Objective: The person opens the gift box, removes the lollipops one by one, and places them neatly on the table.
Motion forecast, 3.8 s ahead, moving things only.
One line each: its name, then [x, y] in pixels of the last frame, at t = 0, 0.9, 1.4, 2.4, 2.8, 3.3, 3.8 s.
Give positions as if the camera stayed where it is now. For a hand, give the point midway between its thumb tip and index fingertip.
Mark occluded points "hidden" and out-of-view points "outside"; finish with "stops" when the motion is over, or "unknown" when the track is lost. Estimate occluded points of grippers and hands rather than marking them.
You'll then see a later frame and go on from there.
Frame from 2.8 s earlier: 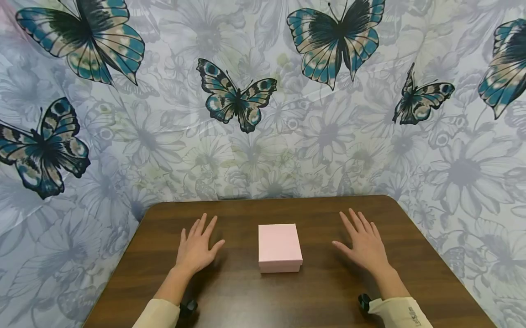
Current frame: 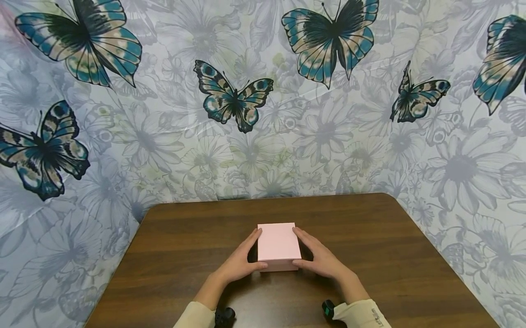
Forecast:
pink gift box lid: [279, 243] [278, 242] [279, 241] [273, 236] [262, 234] [247, 237] [236, 240]
left hand: [264, 248] [265, 247] [265, 245] [259, 241] [247, 241] [232, 244] [220, 249]
right hand: [293, 246] [293, 244] [293, 244] [288, 239] [277, 240] [266, 244] [254, 248]

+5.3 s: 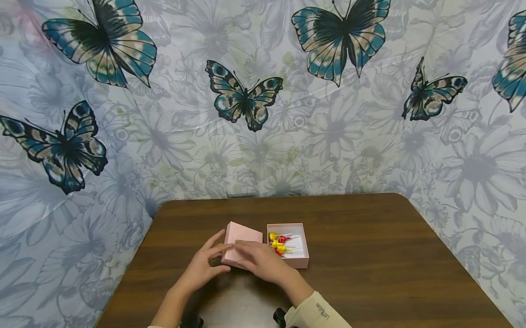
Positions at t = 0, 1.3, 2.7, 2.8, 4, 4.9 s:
pink gift box lid: [242, 242] [233, 247] [224, 252] stops
left hand: [230, 257] [217, 253] [202, 235] [199, 234] [209, 251] [213, 253]
right hand: [234, 255] [245, 259] [242, 242] [238, 248] [235, 254] [237, 256]

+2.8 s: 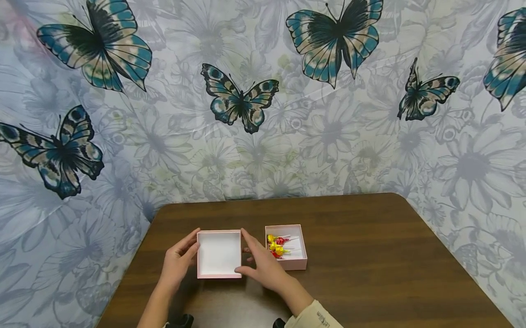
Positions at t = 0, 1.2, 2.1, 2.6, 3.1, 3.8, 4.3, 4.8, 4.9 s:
left hand: [197, 237] [207, 254] [211, 256] unknown
right hand: [236, 250] [233, 256] [235, 258] [235, 258] [234, 257] [260, 232] [292, 226] [298, 231] [297, 231]

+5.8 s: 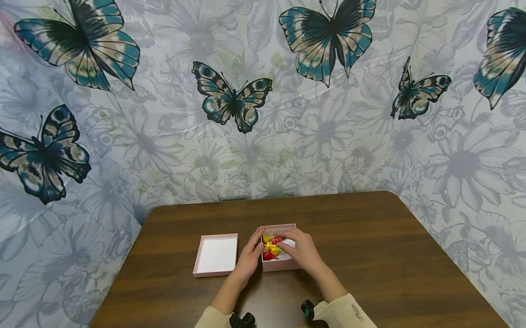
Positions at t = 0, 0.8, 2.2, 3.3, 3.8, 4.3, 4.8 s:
red lollipop: [270, 256] [270, 256] [267, 255] [268, 246] [272, 238] [292, 224] [302, 223]
right hand: [275, 241] [264, 256] [264, 257] [267, 247] [270, 237] [291, 223] [303, 220]

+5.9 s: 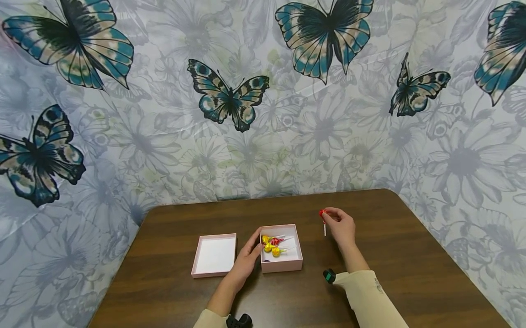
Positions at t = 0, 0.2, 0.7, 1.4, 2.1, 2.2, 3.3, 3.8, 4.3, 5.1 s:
right hand: [325, 212] [322, 213] [320, 213] [318, 215] [319, 216] [319, 216] [320, 213] [308, 211] [286, 228] [273, 247]

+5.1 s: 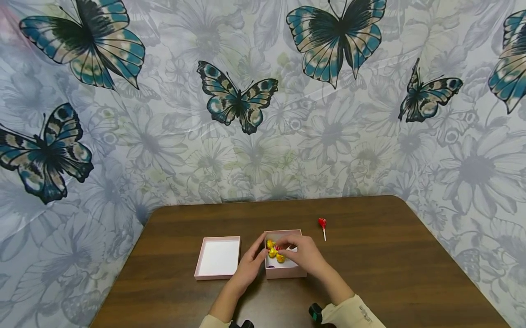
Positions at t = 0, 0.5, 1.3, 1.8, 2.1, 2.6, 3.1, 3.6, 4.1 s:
yellow lollipop: [281, 258] [281, 258] [280, 260] [280, 259] [279, 256] [277, 254] [277, 249] [284, 239] [298, 229]
right hand: [277, 251] [276, 256] [279, 263] [278, 264] [277, 261] [275, 256] [276, 251] [283, 242] [297, 231]

